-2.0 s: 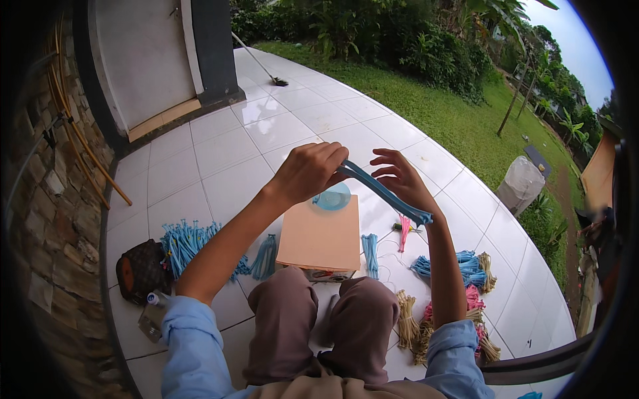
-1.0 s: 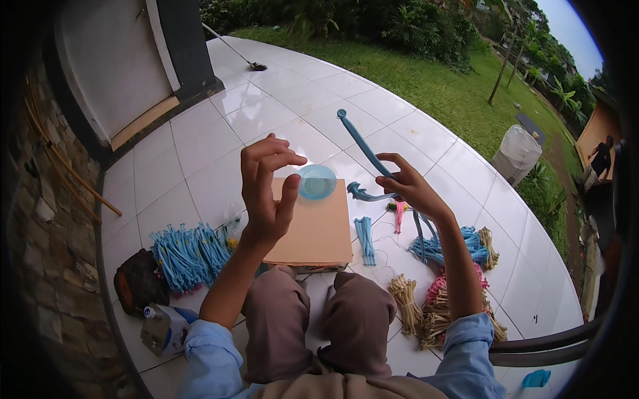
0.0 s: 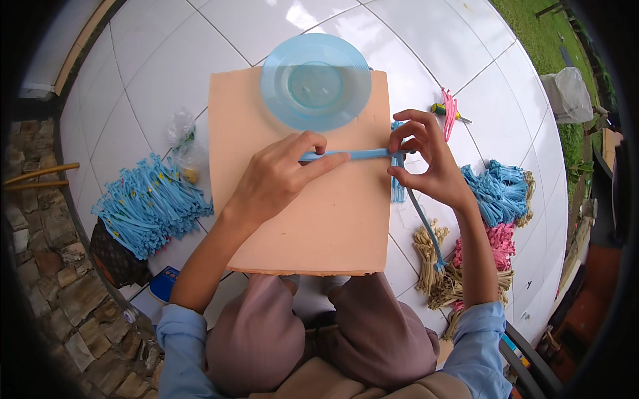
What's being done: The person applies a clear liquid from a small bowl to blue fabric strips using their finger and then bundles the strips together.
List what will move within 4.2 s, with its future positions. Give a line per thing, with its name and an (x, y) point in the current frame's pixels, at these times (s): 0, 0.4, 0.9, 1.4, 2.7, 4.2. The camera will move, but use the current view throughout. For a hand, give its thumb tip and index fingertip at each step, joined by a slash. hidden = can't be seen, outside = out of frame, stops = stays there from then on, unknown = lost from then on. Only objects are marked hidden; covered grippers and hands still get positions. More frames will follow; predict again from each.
light blue knotted strips: (369, 154) (372, 155) (373, 156) (374, 155) (371, 154) (346, 154)
right hand: (391, 169)/(395, 118) (390, 175)/(401, 127) (379, 192)/(405, 138) (381, 183)/(390, 136) (385, 178)/(345, 114) (361, 146)/(359, 115)

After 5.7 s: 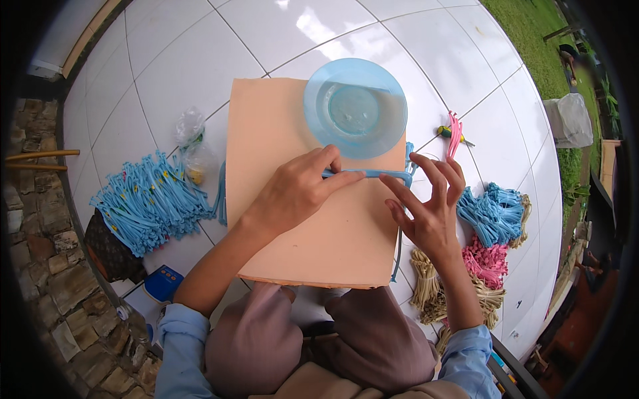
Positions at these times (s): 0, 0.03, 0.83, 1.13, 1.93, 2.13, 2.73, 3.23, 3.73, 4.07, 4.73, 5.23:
light blue knotted strips: (380, 174) (380, 173) (386, 173) (392, 175) (367, 228) (366, 217) (411, 275) (140, 209) (241, 184) (238, 171) hidden hidden
left hand: (334, 188)/(358, 174) (335, 188)/(358, 174) (337, 189)/(357, 173) (342, 189)/(354, 178) (316, 266)/(310, 262) (315, 263)/(303, 261) (324, 303)/(333, 235) (185, 258)/(171, 204) (234, 210)/(223, 193) (240, 200)/(227, 181) (82, 170)/(74, 134) (433, 212)/(435, 196)
right hand: (390, 201)/(389, 181) (389, 202)/(388, 181) (428, 174)/(434, 146) (425, 176)/(437, 151) (384, 229)/(381, 188) (388, 197)/(399, 159) (447, 279)/(480, 239) (103, 220)/(91, 119) (252, 208)/(262, 188) (240, 198)/(258, 177) (54, 122)/(97, 4) (448, 191)/(447, 177)

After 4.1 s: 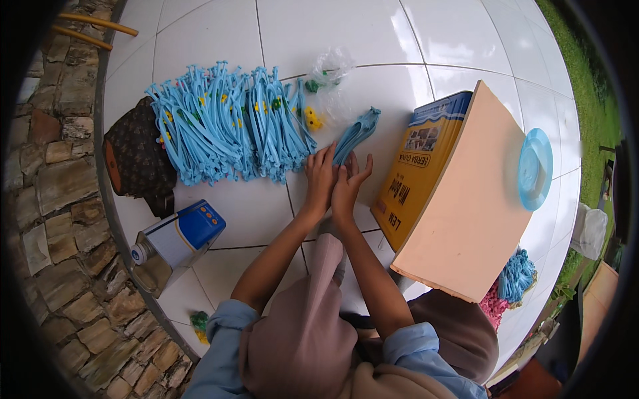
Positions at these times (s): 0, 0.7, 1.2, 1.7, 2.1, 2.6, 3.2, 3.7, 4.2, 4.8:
light blue knotted strips: hidden hidden (503, 231) (473, 203) (485, 219) (488, 226) (499, 230) (491, 233) (509, 233) (536, 245)
small bunch of light blue strips: hidden hidden hidden hidden (503, 228) hidden hidden (504, 210) (506, 196) (525, 257)
left hand: (340, 167)/(336, 141) (569, 131)/(582, 79) (500, 257)/(504, 246) (458, 226)/(452, 216) (470, 224)/(464, 216) (473, 239)/(476, 225) (494, 237)/(486, 226) (487, 243)/(473, 247) (502, 242)/(485, 248) (522, 253)/(518, 250)

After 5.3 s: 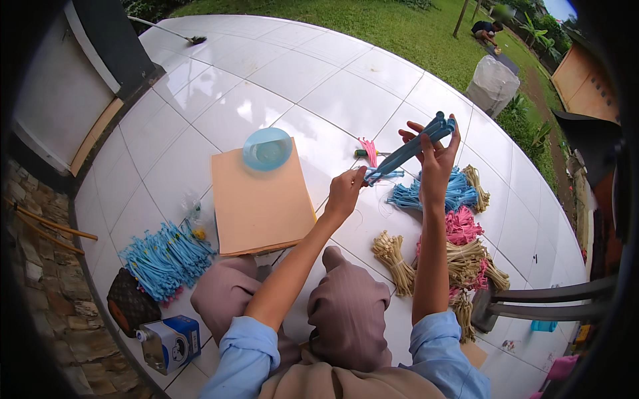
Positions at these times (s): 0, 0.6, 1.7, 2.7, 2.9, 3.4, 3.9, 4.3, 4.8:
light blue knotted strips: (407, 152) (297, 160) (251, 250) (246, 210) (254, 207) (277, 199) (302, 166) (296, 179) (291, 185)
left hand: (369, 173)/(365, 181) (292, 182)/(285, 158) (195, 187)/(226, 205) (158, 166)/(196, 130) (171, 171)/(194, 141) (180, 160)/(183, 144) (231, 163)/(236, 158) (240, 190)/(247, 185) (242, 203)/(253, 191)
right hand: (427, 133)/(446, 116) (302, 130)/(332, 94) (277, 151)/(277, 135) (264, 226)/(277, 177) (270, 209)/(280, 171) (283, 206)/(268, 160) (330, 179)/(302, 138) (324, 185)/(313, 154) (317, 193)/(312, 162)

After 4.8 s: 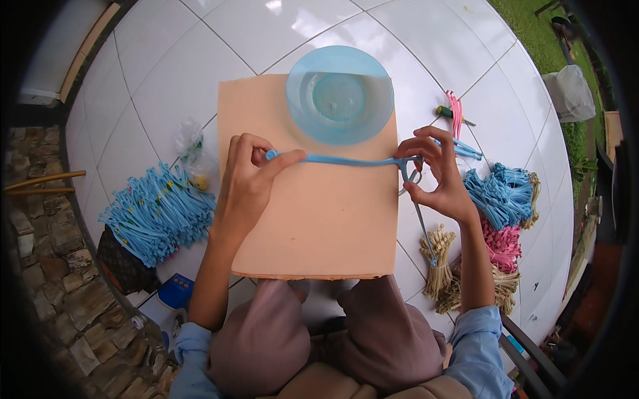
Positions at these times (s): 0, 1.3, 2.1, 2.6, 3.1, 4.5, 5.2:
left hand: (274, 171)/(299, 155) (324, 182)/(353, 155) (325, 180)/(355, 156) (324, 179)/(356, 157) (328, 181)/(352, 159) (328, 177)/(358, 156) (333, 182)/(358, 165)
right hand: (406, 186)/(415, 132) (399, 189)/(416, 140) (403, 187)/(418, 140) (393, 188)/(421, 157) (399, 180)/(400, 134) (385, 184)/(376, 157) (415, 167)/(419, 143)

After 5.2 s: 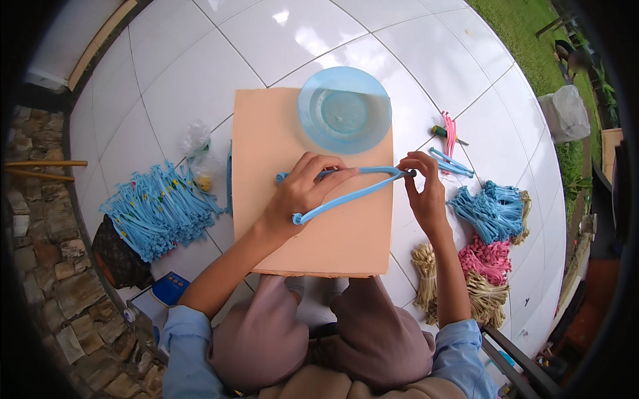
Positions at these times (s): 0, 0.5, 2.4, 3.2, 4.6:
light blue knotted strips: (377, 174) (442, 314) (352, 277) (407, 313) (394, 190)
left hand: (332, 187)/(356, 172) (80, 189)/(76, 148) (284, 240)/(272, 242) (313, 322)/(331, 294) (318, 192)/(336, 182)
right hand: (407, 177)/(411, 155) (498, 314)/(573, 222) (522, 320)/(589, 220) (387, 352)/(360, 250) (408, 195)/(429, 128)

